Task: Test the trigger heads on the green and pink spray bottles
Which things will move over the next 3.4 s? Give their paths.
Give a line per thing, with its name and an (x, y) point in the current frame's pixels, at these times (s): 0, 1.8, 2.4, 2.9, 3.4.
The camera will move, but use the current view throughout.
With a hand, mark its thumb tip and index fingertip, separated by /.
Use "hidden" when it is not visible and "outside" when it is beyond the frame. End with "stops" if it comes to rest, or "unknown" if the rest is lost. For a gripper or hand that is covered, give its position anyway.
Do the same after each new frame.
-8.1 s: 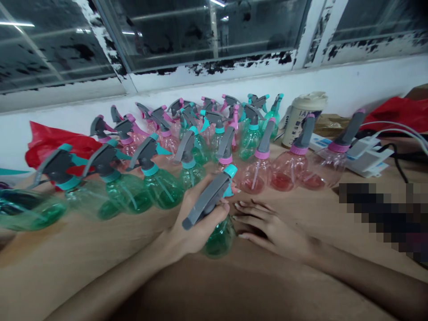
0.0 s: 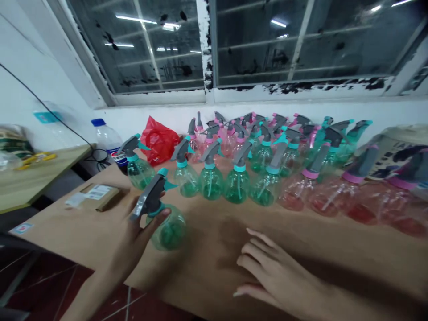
green spray bottle with grey trigger head: (164, 221) (160, 173) stops
green spray bottle with grey trigger head: (185, 176) (185, 176) (180, 180) (183, 209) (262, 234)
left hand: (168, 207)/(163, 192) (148, 171)/(136, 159) (177, 191)/(175, 177) (175, 227)/(172, 202) (253, 261)/(252, 228)
right hand: (234, 301)/(242, 275) (176, 191)/(189, 165) (182, 198)/(187, 171) (194, 231)/(190, 196) (282, 266)/(272, 222)

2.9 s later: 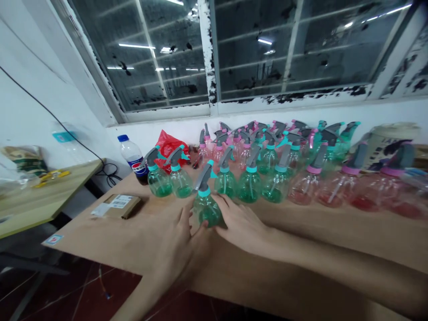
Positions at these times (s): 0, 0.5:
green spray bottle with grey trigger head: (207, 206) (281, 220)
left hand: (204, 221)/(196, 200) (277, 242)/(271, 215)
right hand: (220, 224)/(212, 194) (302, 245)/(288, 209)

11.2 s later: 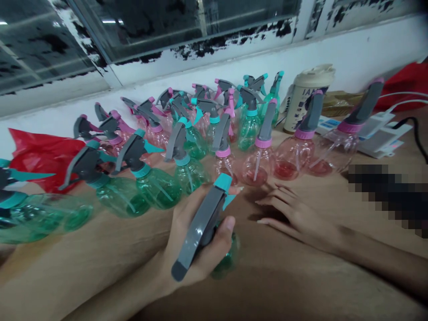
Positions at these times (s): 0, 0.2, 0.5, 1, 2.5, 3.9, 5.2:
green spray bottle with grey trigger head: (218, 245) (216, 243) (216, 242) (214, 244) hidden (79, 204) (79, 204)
green spray bottle with grey trigger head: (118, 193) (118, 193) (118, 193) (118, 193) (118, 193) (28, 238) (179, 314)
left hand: (230, 219)/(237, 197) (232, 226)/(240, 190) (237, 234)/(237, 187) (226, 255)/(207, 196) unknown
right hand: (264, 221)/(259, 207) (264, 223)/(258, 207) (262, 222)/(257, 207) (261, 226)/(259, 216) (203, 269)/(187, 272) (190, 283)/(177, 303) (272, 281)/(254, 241)

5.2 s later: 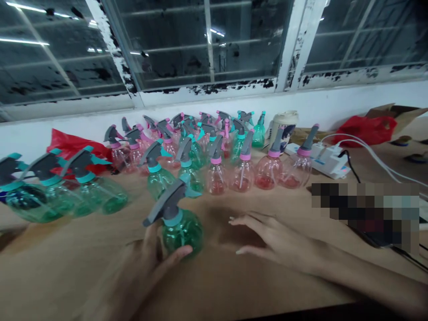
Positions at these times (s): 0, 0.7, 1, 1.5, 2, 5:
green spray bottle with grey trigger head: (181, 230) (225, 232) (215, 232) (209, 222) (210, 219) (210, 219)
left hand: (183, 247)/(173, 223) (226, 235)/(210, 197) (228, 213)/(230, 190) (215, 206)/(227, 183) (216, 205)/(227, 181) (216, 205)/(224, 187)
right hand: (241, 252)/(233, 226) (232, 270)/(219, 208) (220, 271)/(206, 213) (241, 235)/(233, 203) (241, 227)/(240, 216) (244, 227)/(236, 208)

